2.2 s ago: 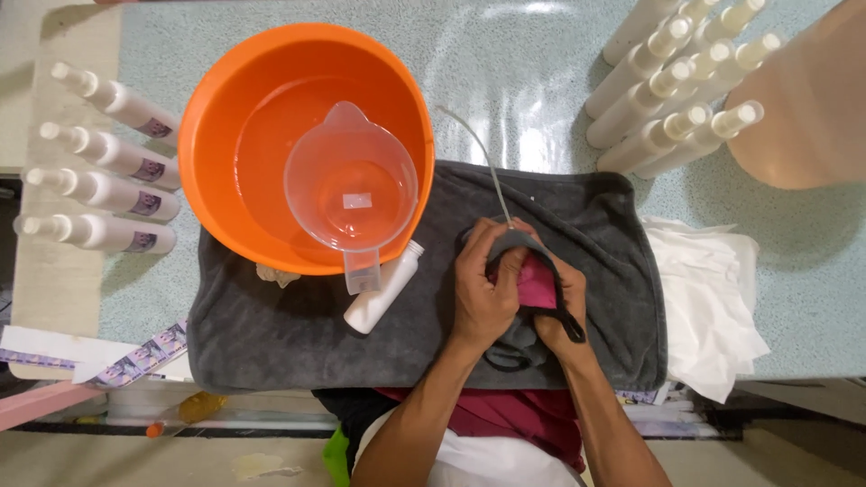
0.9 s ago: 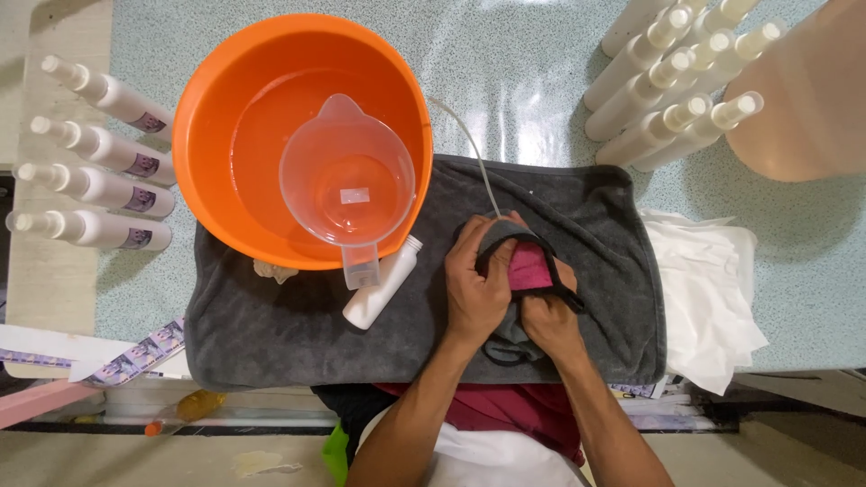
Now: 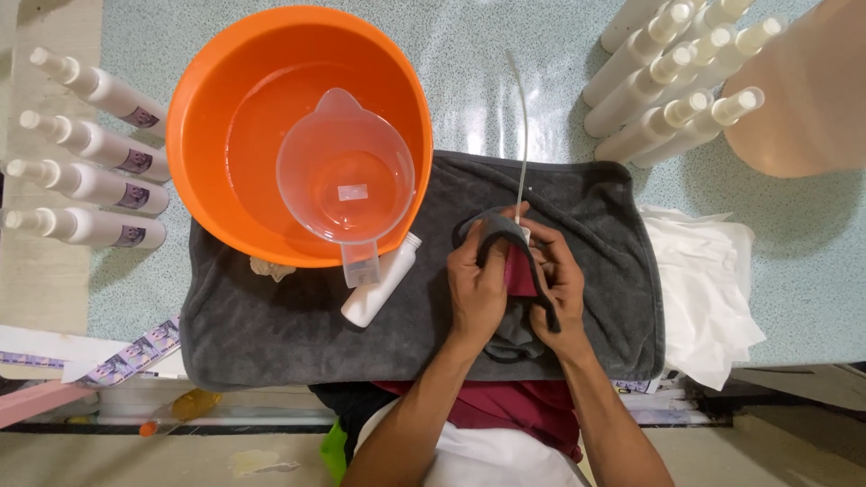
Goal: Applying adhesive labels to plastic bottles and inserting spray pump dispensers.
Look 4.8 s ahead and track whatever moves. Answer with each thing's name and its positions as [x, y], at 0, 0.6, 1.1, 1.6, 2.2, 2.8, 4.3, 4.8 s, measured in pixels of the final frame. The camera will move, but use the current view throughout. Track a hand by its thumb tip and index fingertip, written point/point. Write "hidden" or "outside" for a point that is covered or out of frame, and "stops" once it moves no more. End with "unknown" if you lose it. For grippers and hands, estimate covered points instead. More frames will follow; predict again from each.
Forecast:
white spray pump with dip tube: [520, 227] [524, 233] [520, 240] [524, 250] [528, 285] [504, 277] stops
gray and maroon cloth: [514, 271] [518, 277] [512, 291] [506, 297] [505, 323] [494, 317] [499, 322] [498, 324]
left hand: [506, 232]/[526, 217] [514, 248]/[527, 223] [524, 266]/[523, 237] [511, 261]/[514, 239] [499, 285]/[521, 268] [490, 296]/[499, 262] [499, 300]/[504, 279] [501, 302]/[500, 282]
right hand: [532, 256]/[520, 223] [547, 245]/[516, 226] [540, 248]/[513, 219] [543, 253]/[506, 234] [553, 291]/[518, 232] [525, 288]/[502, 267] [535, 275]/[503, 269] [534, 274]/[496, 266]

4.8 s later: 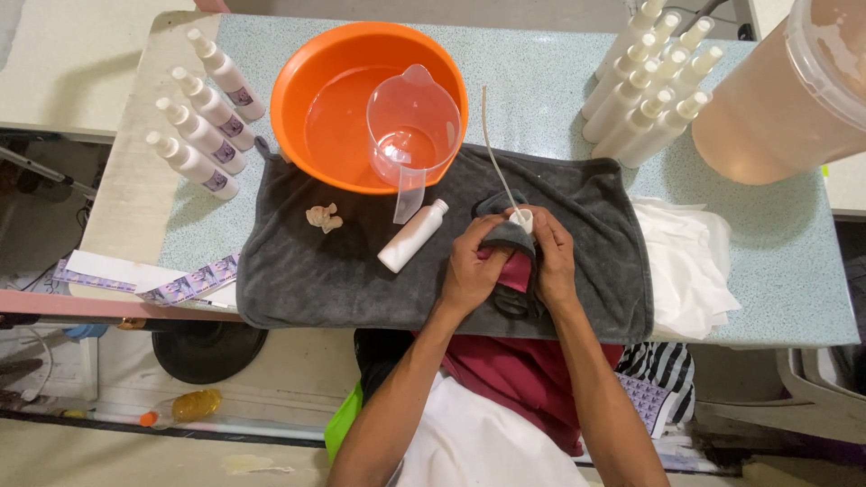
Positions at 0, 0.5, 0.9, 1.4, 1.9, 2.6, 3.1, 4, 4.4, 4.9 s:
left hand: [514, 242]/[513, 226] [514, 240]/[513, 229] [514, 242]/[514, 229] [514, 242]/[513, 229] [505, 232]/[516, 224] [482, 225]/[513, 221] [481, 228]/[512, 226] [498, 244]/[507, 228] stops
right hand: [541, 213]/[510, 213] [540, 213]/[510, 212] [541, 211]/[511, 211] [542, 214]/[514, 211] [541, 209]/[511, 210] [547, 216]/[525, 210] [542, 222]/[525, 216] [523, 220]/[495, 219] [524, 226]/[501, 210] [519, 232]/[509, 224]

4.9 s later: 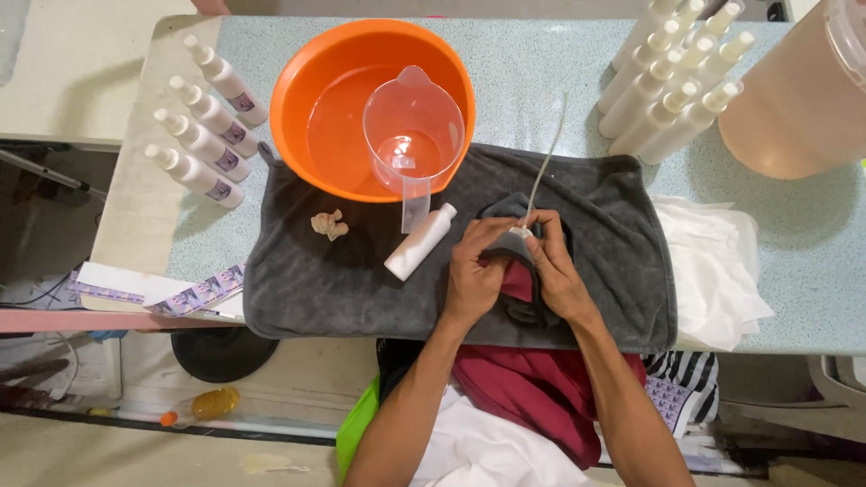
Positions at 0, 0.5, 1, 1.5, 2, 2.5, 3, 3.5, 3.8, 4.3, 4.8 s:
white spray pump with dip tube: [522, 231] [526, 234] [520, 232] [521, 223] [525, 230] [528, 236] [524, 237] [533, 230] [520, 226] [523, 229] [536, 221]
right hand: [531, 238]/[520, 230] [528, 243]/[506, 215] [528, 239]/[511, 220] [532, 231]/[527, 212] [532, 233]/[531, 217] [545, 230]/[529, 219] [535, 230]/[512, 220] [544, 234]/[535, 215] [549, 221]/[523, 209] [525, 236]/[533, 218] [535, 231]/[532, 203]

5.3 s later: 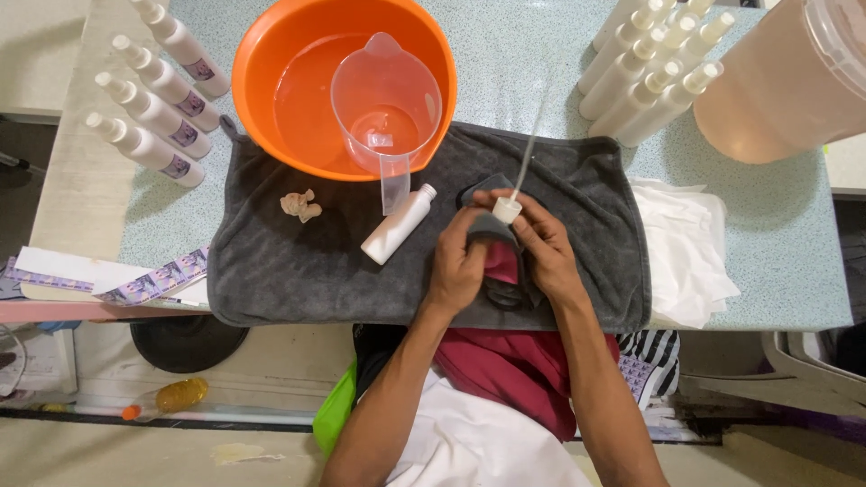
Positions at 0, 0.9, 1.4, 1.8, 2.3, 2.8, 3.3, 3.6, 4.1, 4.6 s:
white spray pump with dip tube: [507, 208] [511, 217] [514, 215] [523, 208] [528, 274] [629, 307] [586, 216] [568, 212] stops
gray and maroon cloth: [498, 252] [494, 257] [493, 252] [492, 245] [485, 242] [486, 242] [499, 248] [489, 256] [489, 256] [480, 269]
white uncapped plastic bottle: [398, 225] [398, 225] [398, 225] [398, 225] [398, 225] [398, 225] [408, 215] [404, 215] [481, 236] [509, 243]
left hand: [483, 234]/[501, 219] [494, 235]/[505, 235] [488, 235]/[499, 227] [486, 229]/[495, 210] [491, 234]/[498, 226] [471, 222]/[485, 209] [433, 273]/[442, 251] [419, 252]/[414, 243] [474, 267]/[493, 261] [468, 250]/[456, 258]
right hand: [511, 216]/[491, 188] [525, 212]/[495, 209] [525, 219]/[504, 200] [540, 209]/[524, 186] [516, 272]/[511, 256] [627, 318]/[625, 294] [565, 218]/[594, 198] [571, 212]/[587, 195] [483, 248]/[487, 202] [522, 227]/[499, 207]

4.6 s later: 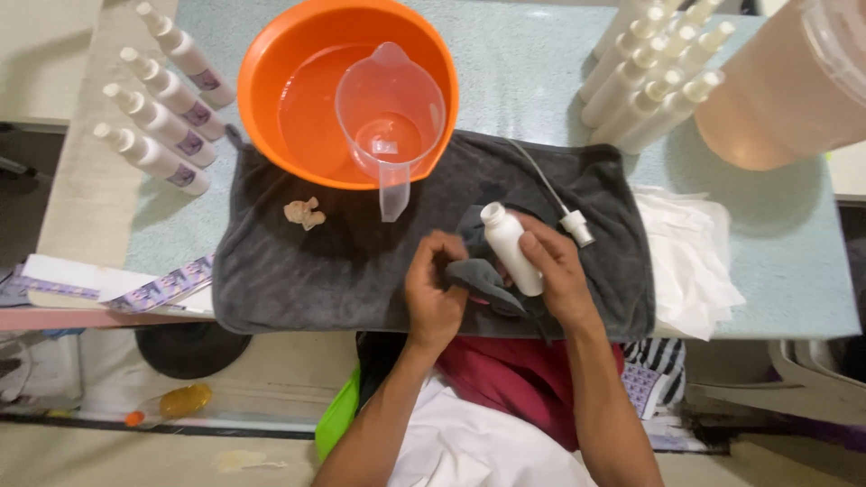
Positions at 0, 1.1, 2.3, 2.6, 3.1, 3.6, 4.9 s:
gray and maroon cloth: [484, 277] [498, 269] [491, 266] [497, 264] [483, 292] [467, 285] [494, 269]
white uncapped plastic bottle: [513, 250] [499, 237] [498, 238] [526, 263] [532, 288] [528, 297] [529, 259]
left hand: [473, 258]/[460, 265] [487, 243]/[506, 244] [500, 245]/[503, 233] [511, 237]/[534, 221] [526, 281]/[538, 260] [512, 287]/[539, 249] [505, 242]/[519, 242]
right hand: [526, 234]/[503, 214] [520, 232]/[500, 210] [520, 251]/[501, 257] [546, 244]/[525, 289] [529, 282]/[547, 258] [571, 273]/[499, 316] [572, 237]/[511, 300]

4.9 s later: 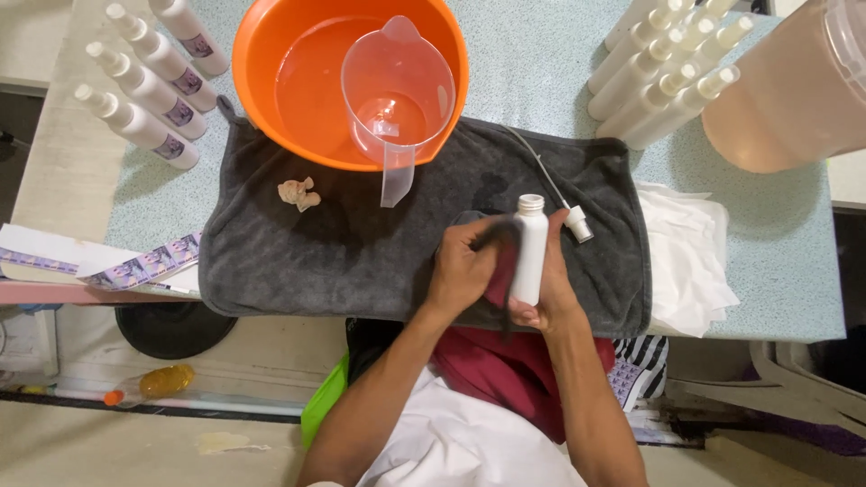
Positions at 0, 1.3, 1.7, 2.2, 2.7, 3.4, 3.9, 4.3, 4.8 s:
gray and maroon cloth: [499, 260] [482, 260] [496, 251] [489, 247] [493, 270] [486, 228] [485, 230] [494, 214] [489, 216]
white uncapped plastic bottle: [528, 252] [495, 228] [503, 221] [508, 233] [509, 231] [512, 228] [510, 232] [499, 251] [498, 241]
left hand: [507, 234]/[521, 233] [479, 255]/[498, 236] [511, 243]/[499, 236] [521, 257]/[499, 235] [506, 272]/[519, 251] [525, 239]/[497, 237] [521, 242]/[495, 249] [509, 260]/[510, 214] [514, 260]/[500, 250]
right hand: [574, 231]/[509, 292] [484, 260]/[488, 236] [540, 230]/[519, 190] [495, 236]/[486, 218] [497, 234]/[492, 223] [500, 220]/[500, 213] [493, 228]/[500, 221] [481, 251]/[491, 238] [482, 243]/[486, 229]

